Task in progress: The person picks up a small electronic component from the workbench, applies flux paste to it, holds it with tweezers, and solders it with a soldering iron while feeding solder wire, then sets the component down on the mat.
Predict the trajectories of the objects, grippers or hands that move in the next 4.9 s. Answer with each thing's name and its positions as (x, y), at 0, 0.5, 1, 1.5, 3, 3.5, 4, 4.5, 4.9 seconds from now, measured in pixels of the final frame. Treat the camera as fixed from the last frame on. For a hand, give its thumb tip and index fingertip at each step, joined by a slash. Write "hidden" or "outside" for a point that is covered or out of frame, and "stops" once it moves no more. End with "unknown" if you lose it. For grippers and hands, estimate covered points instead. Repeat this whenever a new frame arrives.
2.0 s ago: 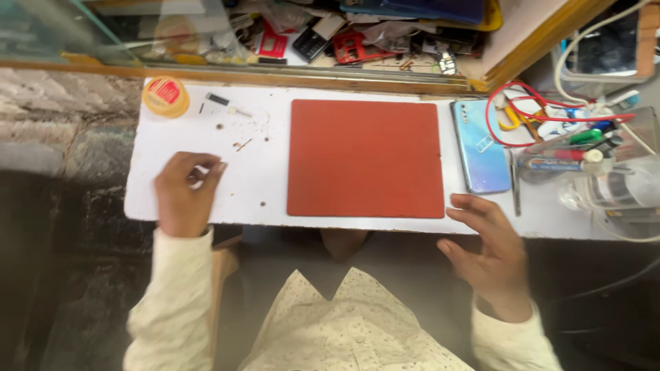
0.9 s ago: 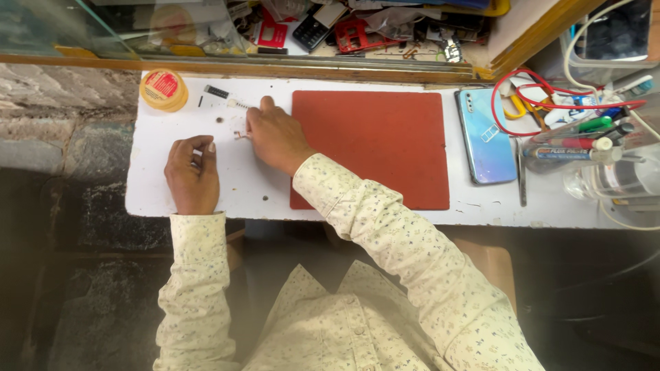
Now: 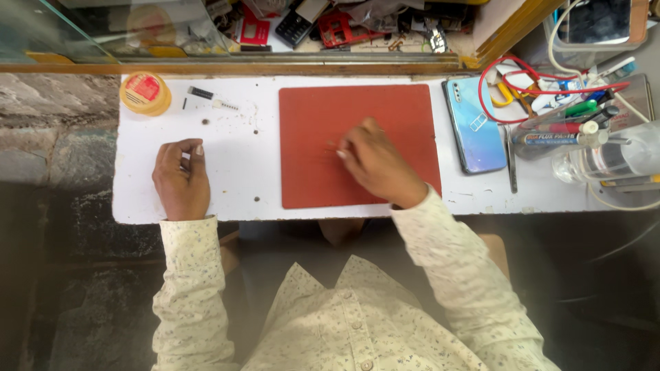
small copper flex component: (333, 149) (354, 165) stops
flat metal file: hidden hidden hidden hidden hidden (534, 154) (551, 180) (557, 176) (592, 235)
light blue smartphone: (475, 125) (475, 125) (475, 125) (464, 132) stops
clear plastic cup of pens: (557, 131) (557, 131) (557, 131) (557, 131) (529, 118) (524, 119) stops
left hand: (199, 148)/(200, 143) (200, 152)/(201, 147) (235, 165)/(235, 162) (350, 194)/(349, 188) (491, 189)/(509, 150) (515, 191)/(523, 143) (517, 189)/(522, 142) (522, 188)/(527, 140) (511, 196)/(524, 148)
right hand: (340, 152)/(346, 147) (365, 167)/(369, 160) (510, 173)/(518, 164) (441, 170)/(465, 150) (545, 124)/(549, 125) (545, 170)/(555, 179) (577, 234)/(575, 234) (586, 213)/(596, 217) (636, 317)/(634, 301)

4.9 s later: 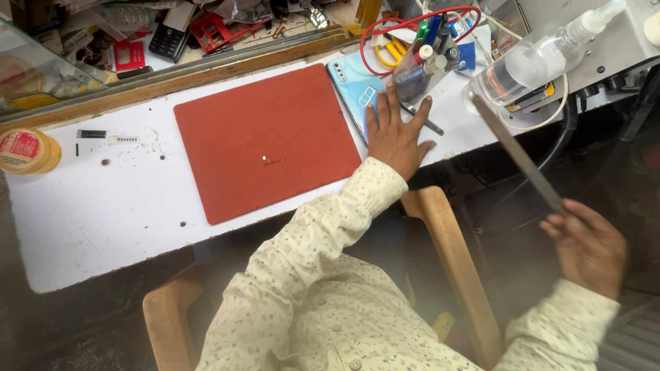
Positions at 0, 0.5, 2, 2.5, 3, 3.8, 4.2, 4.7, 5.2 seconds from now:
small copper flex component: (271, 162) (271, 162) hidden hidden hidden (291, 171) stops
flat metal file: (519, 157) (340, 124) (274, 118) (276, 117) (267, 128) (266, 126) (270, 126) (284, 126) (283, 127)
left hand: (436, 143)/(432, 95) (272, 165)/(266, 157) (288, 164)/(280, 166) (287, 164)/(278, 166) (295, 166)/(288, 168) (285, 155)/(277, 144) (282, 146)/(271, 115) (292, 150)/(286, 118) (286, 179)/(281, 154)
right hand: (572, 218)/(567, 205) (421, 166)/(412, 155) (327, 152)/(335, 154) (337, 149)/(345, 149) (316, 187)/(316, 178) (306, 176)/(301, 161) (307, 177)/(307, 160) (304, 196)/(307, 182) (306, 193)/(309, 179)

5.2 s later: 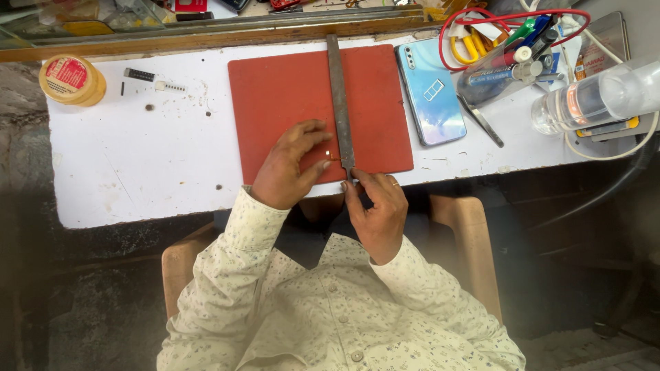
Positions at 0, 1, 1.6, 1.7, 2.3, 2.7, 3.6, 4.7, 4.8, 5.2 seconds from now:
small copper flex component: (334, 159) (347, 166) (336, 162) stops
flux paste tube: (498, 75) (498, 75) (498, 75) (498, 75) (498, 75) (606, 89) (360, 219) (410, 180) (420, 175) (419, 170)
small blue tube cap: hidden hidden hidden hidden hidden (509, 69) (322, 220) (198, 143) (180, 144) hidden
left hand: (328, 163)/(328, 136) (337, 165)/(335, 160) (305, 150)/(302, 142) (289, 148)/(286, 145) (280, 147)/(281, 145) (284, 144)/(283, 139) (328, 226)/(319, 209) (208, 145)/(199, 138) (185, 144)/(179, 138) (173, 134)/(170, 122)
right hand: (346, 182)/(352, 168) (345, 191)/(358, 171) (526, 138)/(537, 131) (554, 123)/(563, 116) (513, 82)/(541, 73) (658, 118)/outside (396, 216)/(382, 215) (442, 183)/(431, 182) (451, 173)/(438, 176) (452, 169)/(440, 171)

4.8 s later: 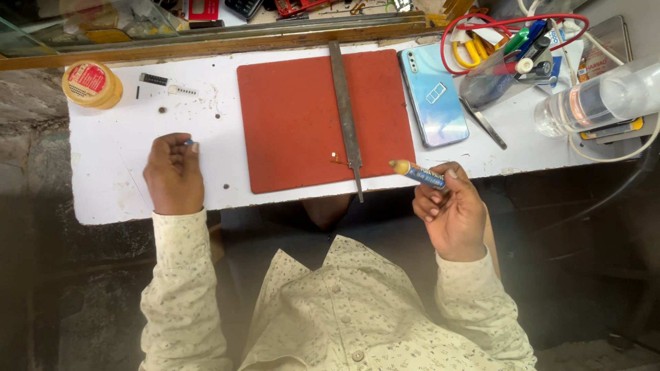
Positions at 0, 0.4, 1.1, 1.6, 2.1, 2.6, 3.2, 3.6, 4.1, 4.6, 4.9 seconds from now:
small copper flex component: (339, 161) (339, 161) (339, 161) (339, 161) hidden hidden (318, 141) (318, 143) (342, 157) (356, 161) (358, 162)
flux paste tube: (422, 175) (421, 170) (420, 169) (422, 170) (422, 169) (423, 169) (425, 169) (423, 168) (412, 173) (404, 170) (403, 170)
small blue tube cap: (190, 143) hidden hidden hidden (175, 131) stops
left hand: (195, 144)/(189, 138) (183, 135)/(181, 123) (174, 117)/(175, 120) (181, 129)/(179, 120) (337, 172)/(334, 157) (341, 164)/(336, 159) (308, 132)/(315, 142) (305, 135)/(312, 143) (346, 160)/(346, 146) (353, 162)/(354, 158) (355, 163)/(358, 159)
right hand: (453, 173)/(440, 176) (454, 170)/(442, 172) (452, 168)/(441, 171) (451, 170)/(441, 171) (447, 169)/(438, 172) (449, 170)/(440, 172) (452, 169)/(441, 172) (450, 170)/(440, 172) (448, 173)/(442, 176) (439, 170)/(430, 173) (439, 169)/(429, 172)

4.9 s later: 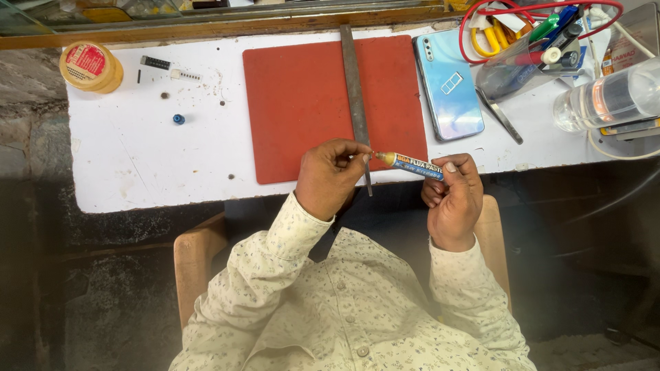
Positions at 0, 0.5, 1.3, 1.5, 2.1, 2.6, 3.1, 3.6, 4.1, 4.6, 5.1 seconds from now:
flux paste tube: (414, 165) (414, 164) (414, 164) (415, 165) (414, 164) (415, 165) (414, 165) (533, 138) (547, 112) stops
left hand: (365, 157)/(367, 153) (365, 156)/(368, 152) (366, 157)/(369, 153) (366, 156)/(369, 152) (368, 158)/(371, 153) (367, 157)/(371, 155) (366, 159)/(368, 157) (356, 153)/(358, 140) (349, 153)/(339, 123) (352, 154)/(343, 120) (359, 153)/(344, 118)
right hand: (451, 164)/(441, 168) (450, 165)/(442, 167) (451, 163)/(443, 168) (451, 163)/(443, 167) (451, 164)/(443, 168) (452, 165)/(443, 170) (452, 170)/(444, 173) (547, 162)/(558, 159) (519, 134)/(546, 127) (398, 170)/(392, 155) (381, 166)/(370, 153)

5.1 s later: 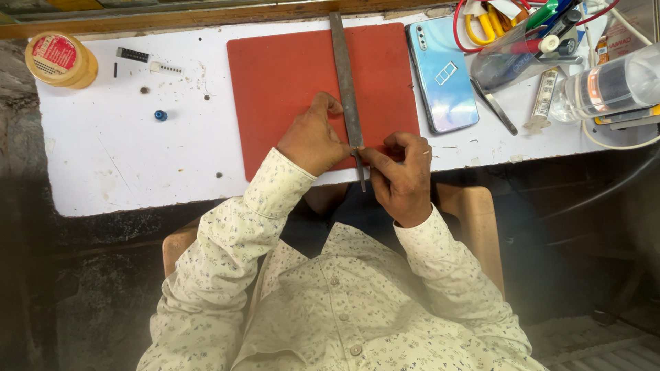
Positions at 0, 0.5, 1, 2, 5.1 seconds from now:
small copper flex component: (355, 149) (355, 149) (356, 147) (357, 150) (315, 152)
left hand: (352, 148)/(336, 111) (352, 148)/(337, 112) (354, 148)/(336, 113) (352, 149)/(337, 115) (309, 145)/(310, 127)

